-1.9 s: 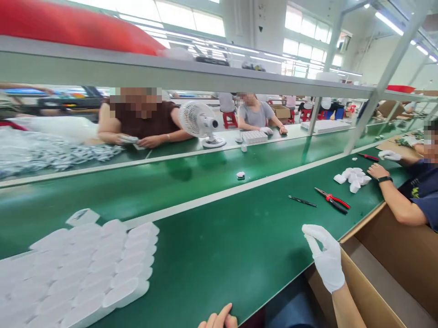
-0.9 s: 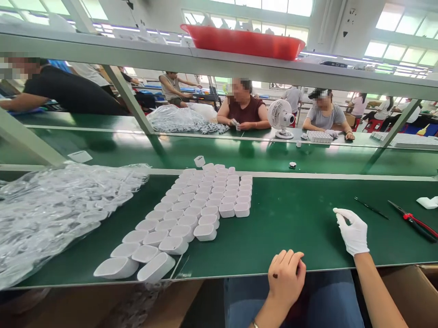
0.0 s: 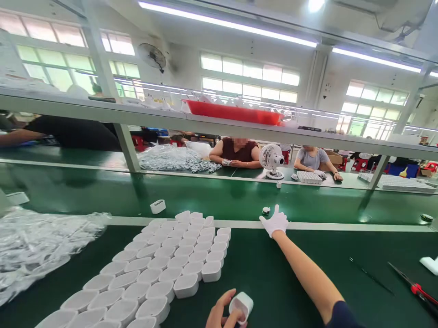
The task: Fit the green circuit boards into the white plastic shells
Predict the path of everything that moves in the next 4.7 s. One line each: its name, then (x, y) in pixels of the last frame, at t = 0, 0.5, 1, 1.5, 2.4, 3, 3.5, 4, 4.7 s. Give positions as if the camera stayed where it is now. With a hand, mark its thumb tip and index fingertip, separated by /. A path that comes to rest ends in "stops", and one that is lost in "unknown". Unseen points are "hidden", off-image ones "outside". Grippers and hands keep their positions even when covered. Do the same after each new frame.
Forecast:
white plastic shell: (244, 272) (266, 267) (274, 248) (279, 254) (281, 260) (282, 260) (287, 263) (291, 255) (288, 255)
green circuit board with white cap: (266, 211) (276, 219) (295, 249) (293, 247) (289, 254) (288, 254) (290, 260) (292, 252) (289, 252)
right hand: (268, 210)/(275, 206) (275, 222)/(275, 220) (296, 254)/(295, 238) (297, 259)/(294, 244) (292, 261)/(286, 257) (290, 264)/(284, 257) (293, 258)/(285, 243) (295, 258)/(291, 244) (290, 261)/(290, 247)

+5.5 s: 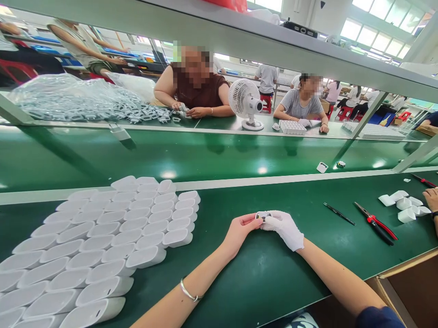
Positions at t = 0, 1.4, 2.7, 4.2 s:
black tweezers: (339, 213) (326, 201) (280, 216) (278, 219)
left hand: (262, 220)/(266, 214) (259, 214)/(260, 216) (257, 214)/(255, 213) (260, 219)/(259, 214)
right hand: (263, 220)/(258, 216) (323, 204)/(322, 203) (283, 216)/(274, 213) (283, 218)/(273, 218)

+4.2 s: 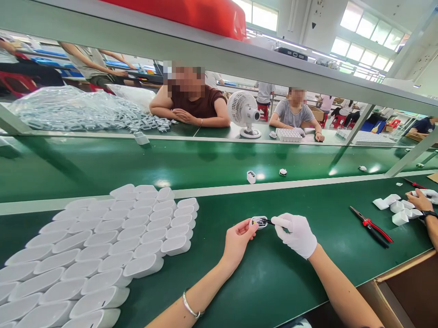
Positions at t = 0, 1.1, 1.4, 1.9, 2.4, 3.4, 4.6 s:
white plastic shell: (259, 222) (262, 226) (262, 227) (260, 226) (261, 228) (261, 173) (159, 178)
black tweezers: (276, 224) (281, 225) (281, 226) (281, 225) (281, 224) (303, 209) (303, 209)
white plastic shell: (188, 204) (188, 204) (188, 204) (188, 204) (188, 204) (172, 213) hidden
white plastic shell: (185, 212) (185, 212) (185, 212) (185, 212) (185, 212) (170, 221) (202, 214)
left hand: (259, 224)/(258, 220) (259, 225)/(258, 219) (259, 225)/(258, 219) (258, 224)/(258, 219) (259, 224)/(257, 219) (194, 215)/(194, 199) (230, 215)/(238, 202)
right hand: (281, 223)/(271, 223) (283, 224)/(274, 224) (281, 224)/(272, 224) (282, 224)/(273, 223) (286, 223)/(277, 223) (265, 170)/(268, 166) (270, 231)/(273, 201)

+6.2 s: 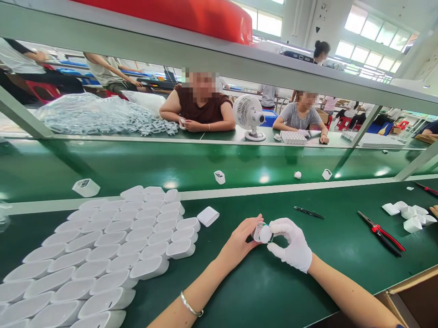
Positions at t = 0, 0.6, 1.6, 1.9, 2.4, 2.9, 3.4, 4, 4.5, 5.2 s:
black tweezers: (309, 212) (309, 212) (309, 212) (309, 212) (309, 212) (309, 212) (305, 210) (278, 223) (277, 222) (277, 226)
white plastic shell: (259, 232) (258, 233) (255, 236) (262, 239) (263, 229) (262, 231) (251, 220) (257, 224) (257, 225) (260, 230)
left hand: (259, 238)/(261, 214) (255, 233)/(265, 220) (257, 236)/(267, 220) (267, 244)/(269, 218) (264, 231)/(264, 221) (264, 233)/(264, 223) (250, 217)/(256, 219) (256, 222)/(258, 221) (259, 225)/(261, 222) (262, 231)/(263, 224)
right hand: (272, 244)/(272, 230) (271, 243)/(266, 232) (267, 242)/(267, 220) (269, 241)/(260, 228) (266, 229)/(265, 223) (265, 232)/(262, 228) (302, 209)/(302, 205) (278, 223)/(271, 218) (276, 224)/(270, 219) (276, 226)/(270, 223)

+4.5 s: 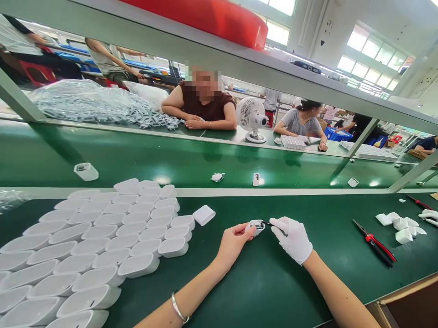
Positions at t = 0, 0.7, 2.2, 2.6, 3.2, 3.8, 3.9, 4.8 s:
black tweezers: (275, 226) (275, 230) hidden hidden hidden hidden hidden (295, 221)
white plastic shell: (256, 227) (259, 232) (225, 172) (225, 172) (215, 170) hidden hidden (245, 180)
green circuit board with white cap: (218, 177) (218, 177) hidden (224, 201) (236, 214) (236, 214) (236, 214) (254, 235)
white plastic shell: (203, 215) (203, 215) (203, 215) (203, 215) (203, 215) (203, 215) (203, 215) (226, 217)

